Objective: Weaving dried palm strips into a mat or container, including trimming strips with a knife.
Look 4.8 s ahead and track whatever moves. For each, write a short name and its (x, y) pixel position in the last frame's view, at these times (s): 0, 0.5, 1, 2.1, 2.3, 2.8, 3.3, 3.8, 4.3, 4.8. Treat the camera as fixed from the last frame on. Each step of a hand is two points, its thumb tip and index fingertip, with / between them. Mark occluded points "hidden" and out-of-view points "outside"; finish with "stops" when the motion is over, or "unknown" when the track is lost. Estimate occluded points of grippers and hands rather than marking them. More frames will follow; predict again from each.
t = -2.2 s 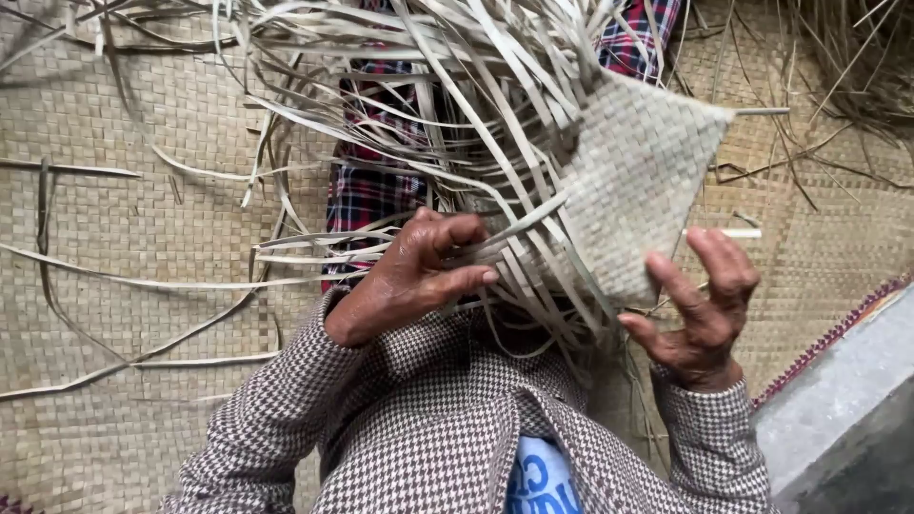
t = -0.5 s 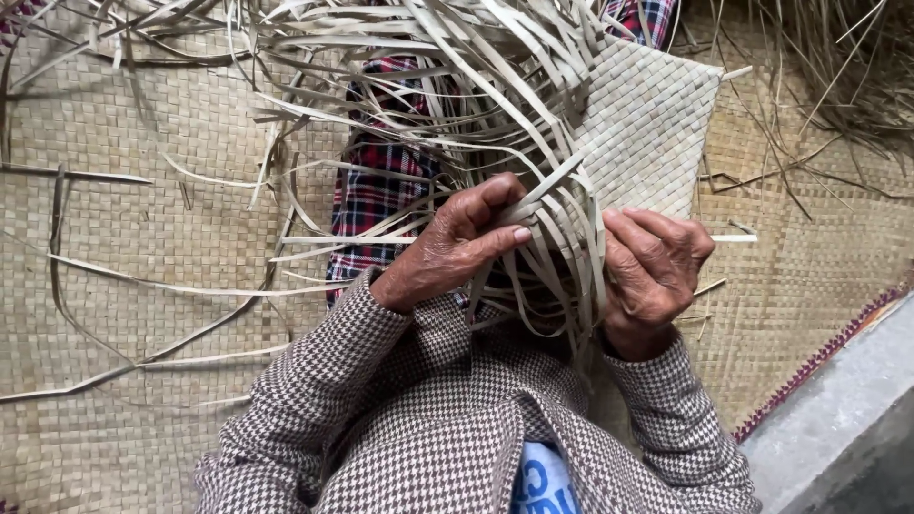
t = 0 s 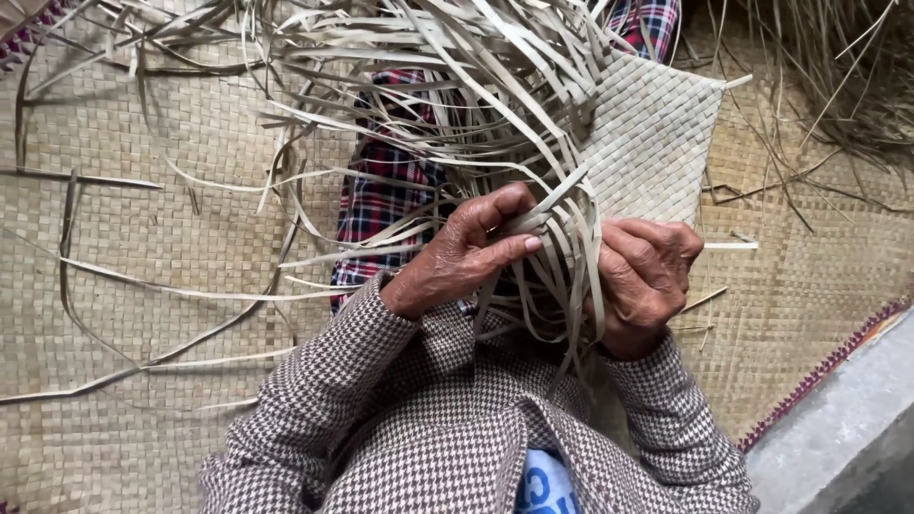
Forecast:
partly woven palm-strip pouch: (636, 150) (633, 153) (637, 155) (639, 156) (634, 160) (615, 173) (609, 181) (610, 189) stops
left hand: (541, 241)/(541, 233) (545, 250)/(536, 240) (543, 245)/(531, 239) (526, 247)/(522, 227) (517, 219)/(527, 207) (507, 218)/(507, 221) (512, 227)/(508, 256) (521, 244)/(513, 271) (521, 246)/(514, 270) (520, 251)/(516, 273)
right hand: (575, 255)/(578, 248) (555, 256)/(566, 247) (544, 256)/(560, 247) (621, 259)/(660, 228) (619, 267)/(658, 235) (600, 276)/(632, 251) (578, 268)/(645, 251) (598, 266)/(648, 253) (733, 253)/(715, 202) (708, 88)/(677, 97)

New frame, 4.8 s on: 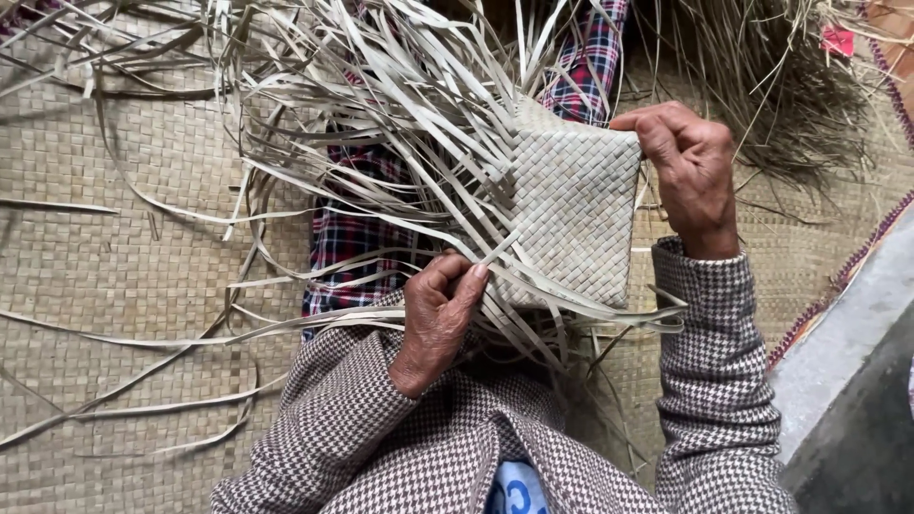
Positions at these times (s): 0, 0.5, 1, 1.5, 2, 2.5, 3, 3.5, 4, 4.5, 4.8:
partly woven palm-strip pouch: (564, 211) (563, 211) (572, 202) (563, 202) (561, 189) (567, 199) (570, 199) (570, 175) (562, 179) (570, 203) (566, 201)
left hand: (487, 268)/(484, 289) (488, 263)/(484, 284) (497, 266)/(496, 279) (492, 263)/(494, 274) (487, 263)/(486, 271) (480, 252)/(479, 269) (486, 256)/(486, 269) (486, 269)/(490, 266) (479, 264)/(490, 261) (488, 260)/(488, 272) (480, 252)/(481, 270)
right hand: (639, 120)/(614, 127) (595, 150)/(605, 133) (621, 125)/(630, 115) (620, 122)/(621, 117) (532, 360)/(530, 269) (651, 358)/(635, 345) (752, 310)/(730, 269) (477, 260)/(483, 248) (471, 276)/(479, 279) (535, 322)/(516, 316) (621, 344)/(626, 329)

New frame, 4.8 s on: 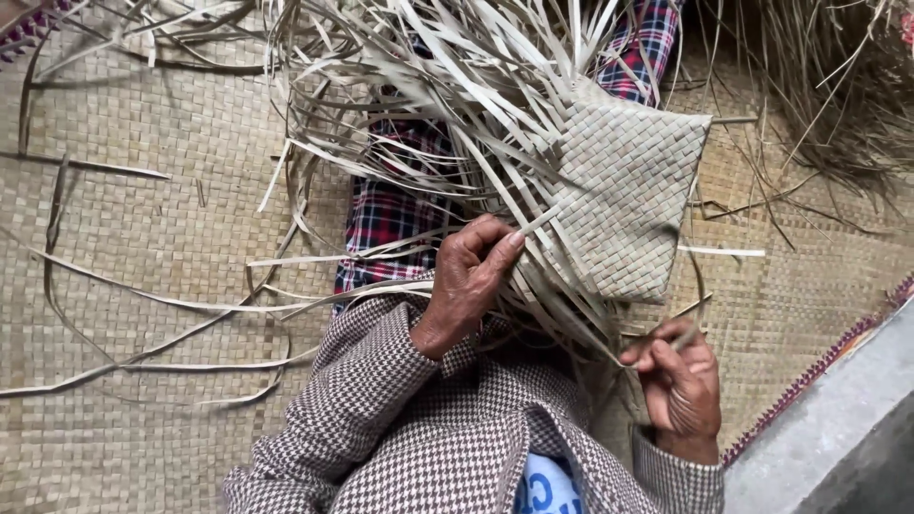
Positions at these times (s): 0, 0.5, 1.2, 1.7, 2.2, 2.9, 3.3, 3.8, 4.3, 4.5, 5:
partly woven palm-strip pouch: (614, 193) (620, 198) (617, 193) (631, 178) (636, 154) (616, 187) (604, 193) (613, 186) (607, 159) (596, 190) (627, 168)
left hand: (521, 238)/(520, 257) (529, 243)/(527, 259) (522, 234)/(528, 246) (530, 236)/(525, 248) (531, 242)/(540, 244) (521, 235)/(530, 241) (526, 229)/(524, 241) (524, 226)/(533, 230) (544, 232)/(536, 252) (530, 233)/(531, 246) (525, 244)/(539, 257)
right hand: (657, 346)/(663, 331) (747, 330)/(780, 302) (556, 291)/(549, 301) (495, 211)/(500, 225) (531, 194)/(541, 201) (562, 281)/(545, 267) (660, 306)/(670, 265) (558, 262)/(557, 282) (525, 243)/(509, 241) (574, 236)/(562, 207) (515, 209)/(536, 213)

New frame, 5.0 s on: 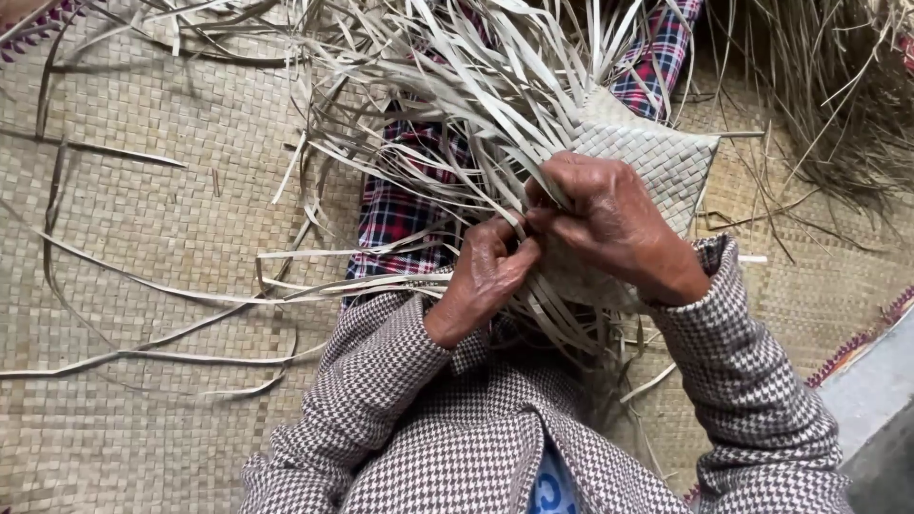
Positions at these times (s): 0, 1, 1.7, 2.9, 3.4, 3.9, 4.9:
partly woven palm-strip pouch: (636, 171) (615, 199) (625, 190) (622, 170) (607, 215) (616, 219) (615, 219)
left hand: (534, 245)/(547, 258) (547, 229)/(550, 240) (558, 231)/(559, 241) (549, 234)/(550, 244) (555, 230)/(548, 237) (566, 232)/(571, 218) outside
right hand: (524, 210)/(545, 215) (619, 254)/(615, 255) (574, 229)/(571, 242) (552, 224)/(569, 231) (812, 305)/(827, 253) unknown

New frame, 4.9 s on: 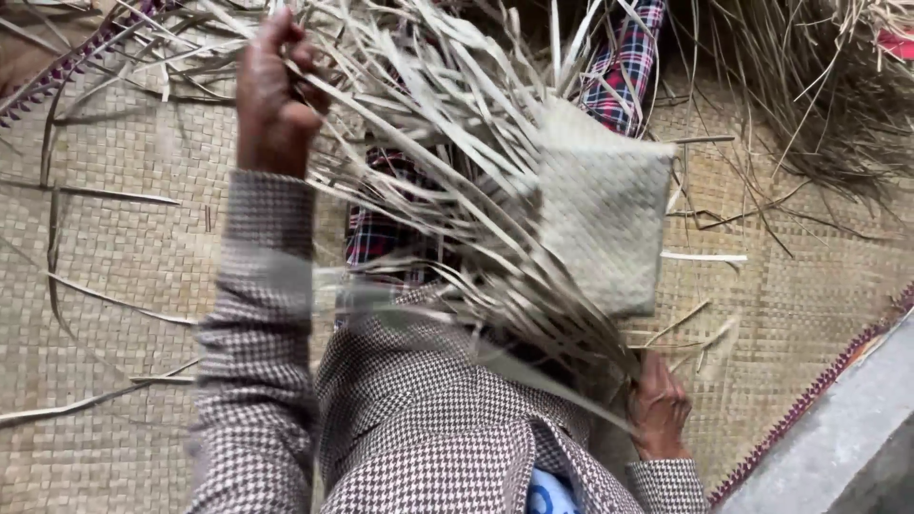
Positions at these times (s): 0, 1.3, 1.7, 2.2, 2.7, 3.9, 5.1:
partly woven palm-strip pouch: (593, 221) (601, 192) (597, 194) (598, 195) (597, 196) (617, 226) (593, 216)
left hand: (276, 9)/(285, 30) (548, 253)/(523, 230) (550, 257)/(517, 227) (553, 250)/(522, 245) (562, 253)/(539, 240) (593, 260)/(595, 218) (201, 310)/(220, 320)
right hand: (613, 368)/(640, 367) (569, 216)/(567, 224) (551, 224)/(560, 228) (561, 226)/(568, 229) (555, 233)/(550, 229) outside (608, 181)/(639, 124)

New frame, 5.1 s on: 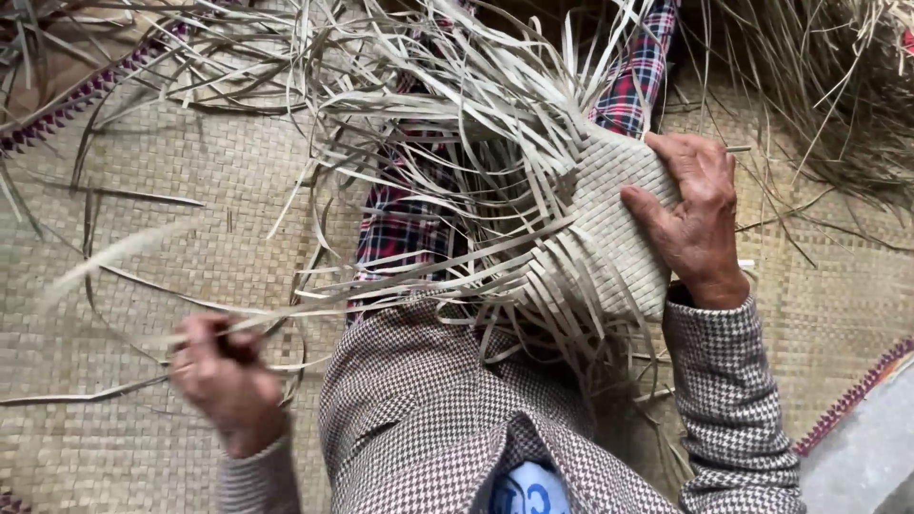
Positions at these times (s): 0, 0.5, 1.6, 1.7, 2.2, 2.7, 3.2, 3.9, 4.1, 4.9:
partly woven palm-strip pouch: (600, 226) (586, 226) (589, 237) (593, 237) (593, 237) (591, 233) (607, 208) (593, 222) stops
left hand: (218, 311)/(236, 321) (317, 251)/(296, 224) (505, 256)/(504, 260) (507, 248)/(507, 255) (515, 253)/(501, 275) (518, 257)/(513, 275) (516, 262)/(515, 267) (509, 260)/(517, 262) (508, 260)/(515, 261) (512, 252)/(510, 264)
right hand: (615, 190)/(646, 134) (599, 197)/(642, 144) (601, 183)/(607, 166) (613, 177)/(622, 166) (629, 185)/(643, 170) (625, 177)/(639, 163) (521, 244)/(521, 235) (552, 297)/(552, 310) (567, 286)/(557, 305) (766, 397)/(773, 399)

